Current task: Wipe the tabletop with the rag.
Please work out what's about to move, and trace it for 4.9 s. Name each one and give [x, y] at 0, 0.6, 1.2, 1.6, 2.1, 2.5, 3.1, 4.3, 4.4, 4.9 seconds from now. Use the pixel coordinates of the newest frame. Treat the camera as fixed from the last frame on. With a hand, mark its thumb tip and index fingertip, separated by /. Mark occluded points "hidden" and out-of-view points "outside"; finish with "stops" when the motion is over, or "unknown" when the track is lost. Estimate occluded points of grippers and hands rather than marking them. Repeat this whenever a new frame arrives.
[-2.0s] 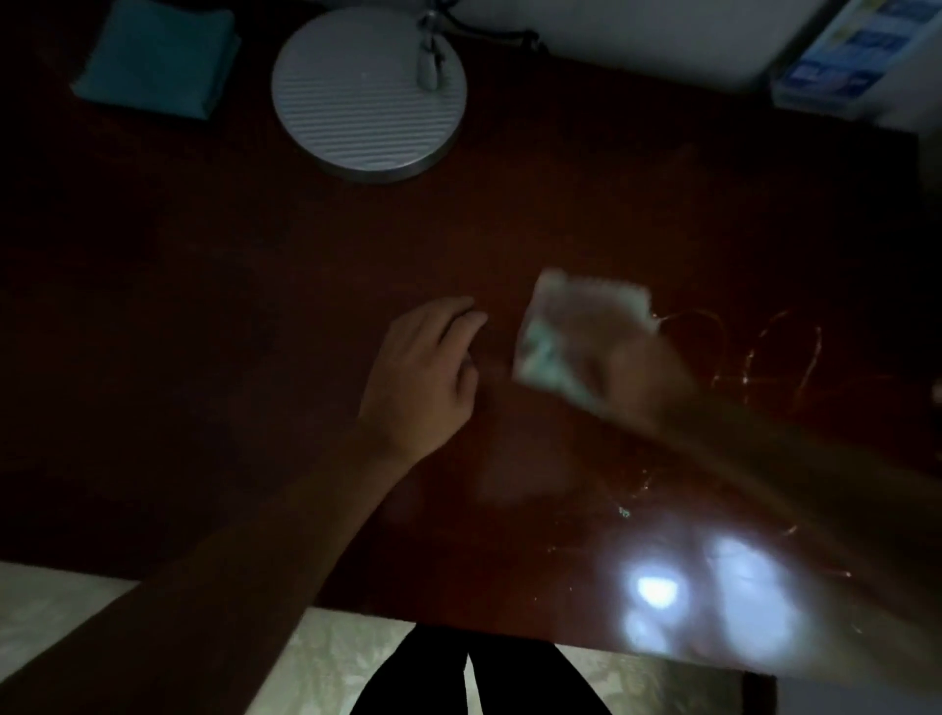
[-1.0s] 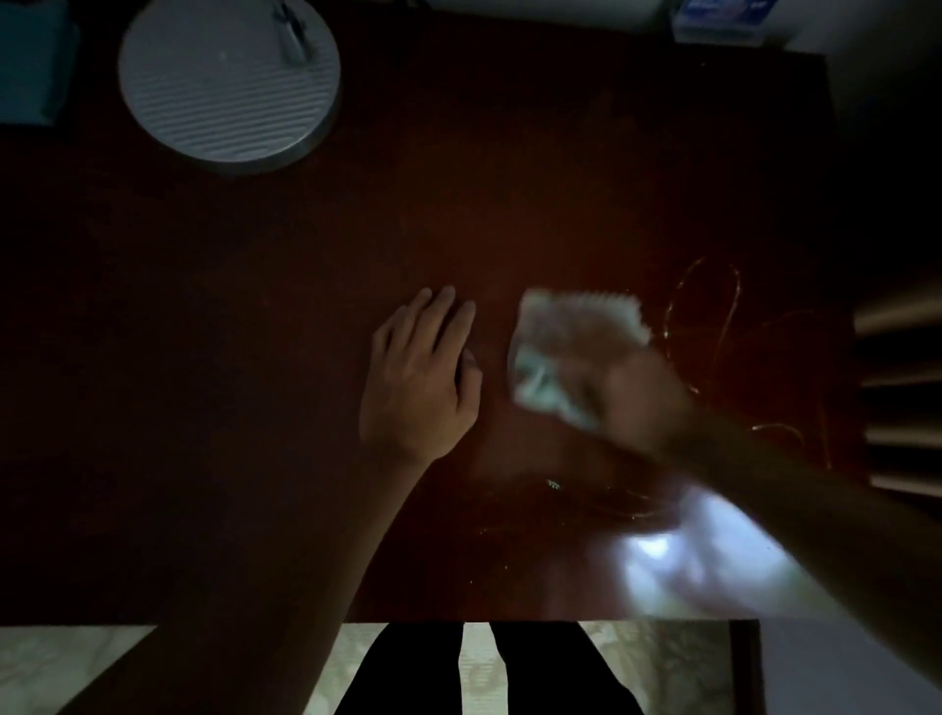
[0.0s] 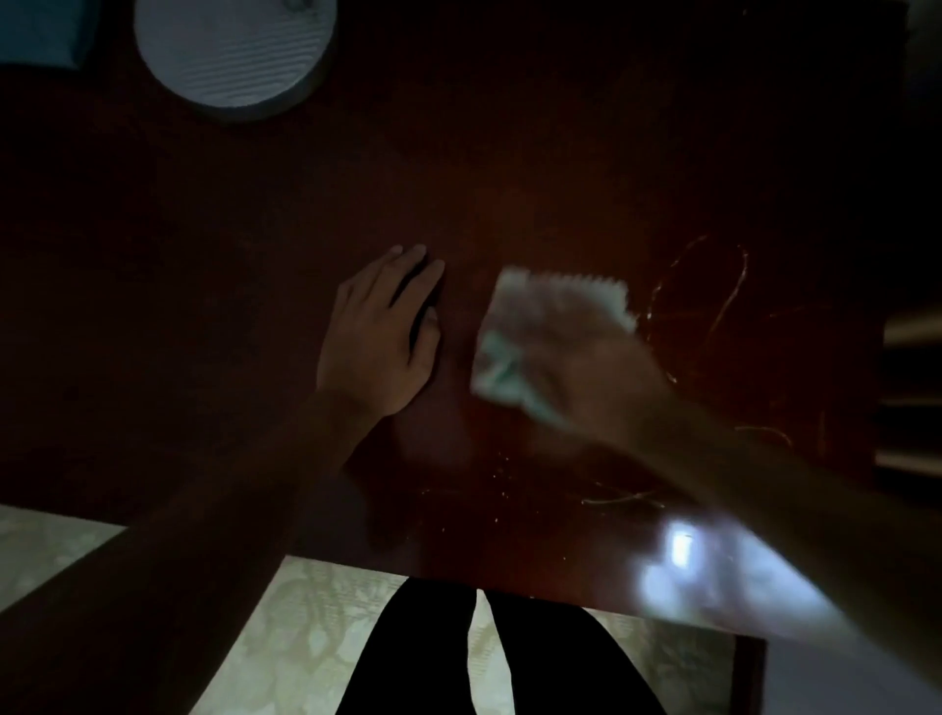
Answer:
pale mint rag: [549, 342] [545, 291] [483, 415] [502, 387] [465, 419] [464, 388] [393, 293] [337, 453] [340, 415] [437, 409]
left hand: [427, 305]/[429, 259] [425, 306]/[428, 260] [381, 399]/[395, 348] [376, 397]/[388, 348] [371, 393]/[388, 350] [367, 386]/[381, 345] [355, 398]/[361, 333] [243, 376]/[225, 319] [252, 374]/[230, 319] [315, 398]/[316, 340]
right hand: [525, 363]/[506, 314] [505, 288]/[503, 246] [452, 422]/[442, 372] [469, 384]/[468, 334] [436, 417]/[435, 369] [434, 378]/[437, 335] [371, 301]/[359, 256] [311, 487]/[280, 456] [317, 440]/[289, 409] [411, 411]/[406, 359]

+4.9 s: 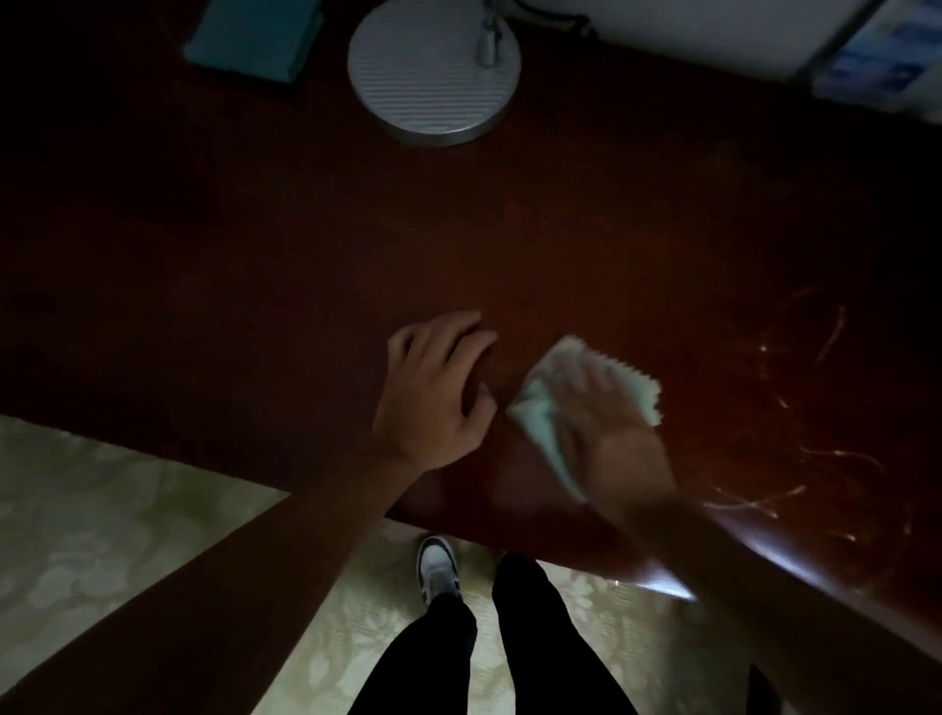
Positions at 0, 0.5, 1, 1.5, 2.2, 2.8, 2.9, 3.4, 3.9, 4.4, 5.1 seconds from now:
pale mint rag: [583, 411] [838, 501] [847, 564] [821, 570] [807, 537] [912, 534] [895, 539] [851, 492] [765, 459] [727, 429] [817, 269]
left hand: [485, 386]/[487, 336] [694, 437]/[708, 407] [698, 425]/[706, 405] [694, 420]/[704, 398] [695, 424]/[704, 402] [685, 418]/[703, 398] [683, 416]/[699, 395] [680, 417]/[696, 398] [678, 416]/[694, 396] [666, 404]/[674, 383] [726, 354]/[732, 306]
right hand: [559, 410]/[555, 364] [819, 476]/[843, 455] [836, 544]/[861, 520] [799, 548]/[820, 524] [783, 518]/[813, 487] [897, 516]/[920, 494] [880, 516]/[906, 496] [833, 471]/[859, 448] [748, 446]/[759, 415] [694, 430]/[683, 387] [802, 263]/[792, 234]

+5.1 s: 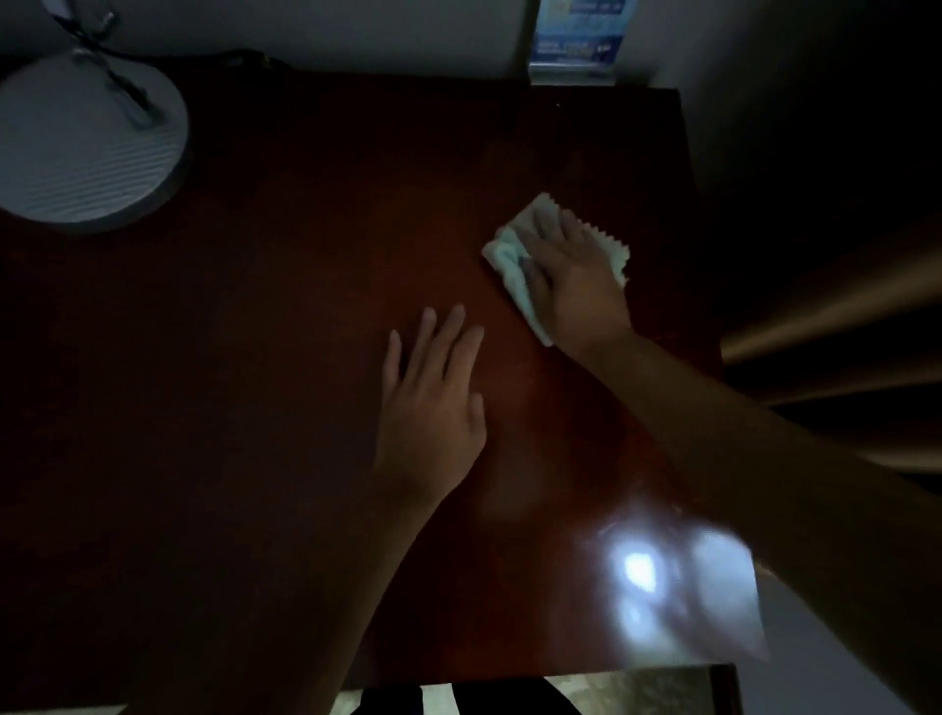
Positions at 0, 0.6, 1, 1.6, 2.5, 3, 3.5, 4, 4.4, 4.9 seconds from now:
pale mint rag: [555, 264] [541, 365] [547, 374] [701, 388] [707, 537] [695, 478] [539, 512] [518, 297] [562, 161] [514, 176]
left hand: [466, 386]/[469, 329] [484, 358]/[471, 320] [483, 357]/[473, 318] [479, 354]/[476, 320] [477, 357]/[477, 320] [478, 355]/[482, 325] [480, 358]/[484, 331] [481, 358]/[473, 329] [485, 361]/[473, 327] [486, 366]/[476, 327]
right hand: [533, 263]/[527, 232] [493, 382]/[504, 329] [507, 386]/[521, 332] [690, 373]/[700, 344] [678, 513]/[702, 481] [673, 460]/[689, 425] [516, 510]/[514, 459] [497, 304]/[493, 262] [537, 152]/[542, 125] [483, 176]/[479, 143]

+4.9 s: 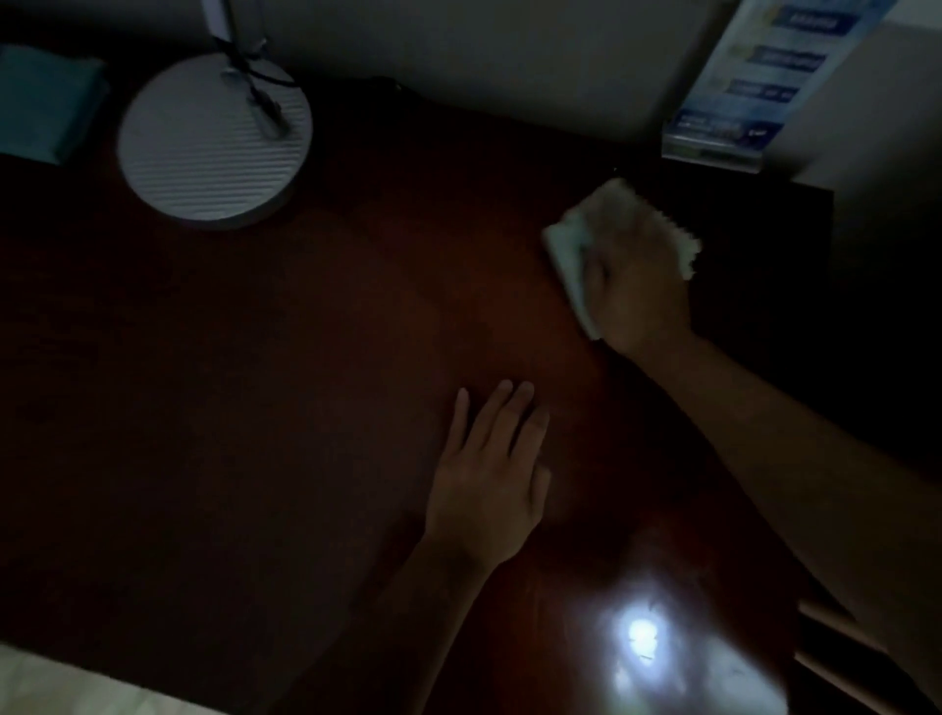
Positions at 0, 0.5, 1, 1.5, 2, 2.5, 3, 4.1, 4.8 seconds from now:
pale mint rag: [618, 255] [492, 262] [465, 261] [387, 320] [272, 395] [245, 414] [252, 523] [588, 676] [609, 486]
left hand: [537, 454]/[537, 406] [536, 462]/[536, 406] [536, 464]/[536, 410] [534, 469]/[537, 420] [158, 467]/[155, 414] [152, 466]/[141, 420] [151, 469]/[142, 420] [328, 596]/[351, 526] [327, 590]/[347, 524]
right hand: [585, 250]/[590, 212] [468, 267]/[466, 224] [439, 269]/[434, 230] [363, 332]/[351, 288] [239, 413]/[238, 360] [207, 428]/[222, 368] [207, 528]/[240, 463] [554, 656]/[597, 602] [568, 469]/[611, 429]

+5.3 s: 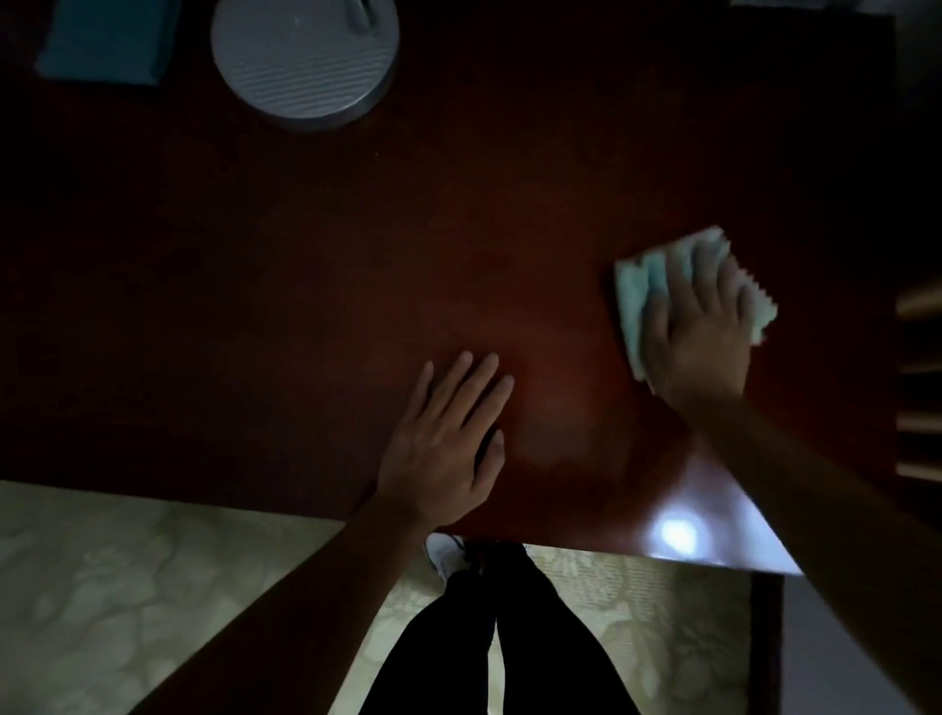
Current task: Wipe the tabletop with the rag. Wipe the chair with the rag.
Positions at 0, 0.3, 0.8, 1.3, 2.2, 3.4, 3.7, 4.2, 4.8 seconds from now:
pale mint rag: [690, 305] [562, 332] [552, 362] [230, 256] outside [12, 72] [0, 89] [8, 81] [8, 81]
teal blue rag: [109, 38] [109, 38] [109, 38] [109, 38] [109, 38] [120, 46] [91, 44] outside hidden
left hand: [498, 427]/[502, 374] [495, 430]/[502, 376] [458, 417]/[463, 373] [10, 343]/[0, 300] outside [17, 75]/[14, 35] outside/[2, 49] outside unknown
right hand: [656, 297]/[673, 257] [533, 334]/[535, 285] [512, 372]/[520, 324] [172, 263]/[187, 221] outside [40, 82]/[82, 44] [31, 34]/[51, 35] outside unknown

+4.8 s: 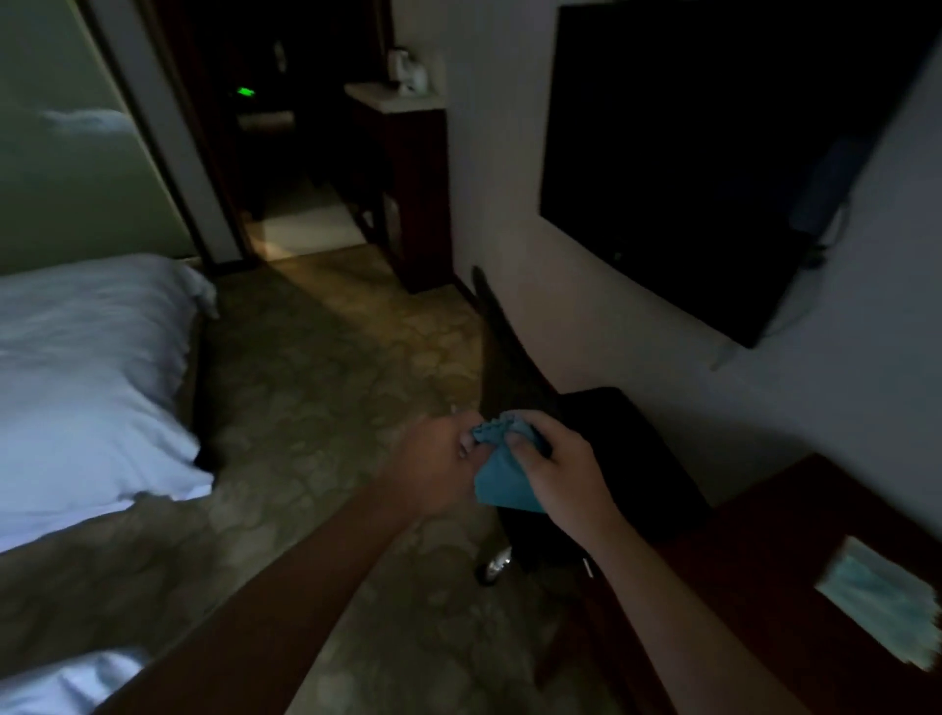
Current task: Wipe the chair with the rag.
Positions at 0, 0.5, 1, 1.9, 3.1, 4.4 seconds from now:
teal blue rag: [509, 466] [335, 384] [352, 315] [459, 276] [491, 305] [497, 323]
left hand: [488, 442]/[478, 449] [327, 353]/[330, 358] [347, 291]/[350, 299] [454, 273]/[467, 274] [489, 317]/[486, 331] [476, 318]/[492, 333]
right hand: [509, 434]/[499, 418] [342, 372]/[341, 364] [362, 306]/[358, 305] [448, 255]/[446, 265] [475, 310]/[473, 285] [481, 321]/[479, 299]

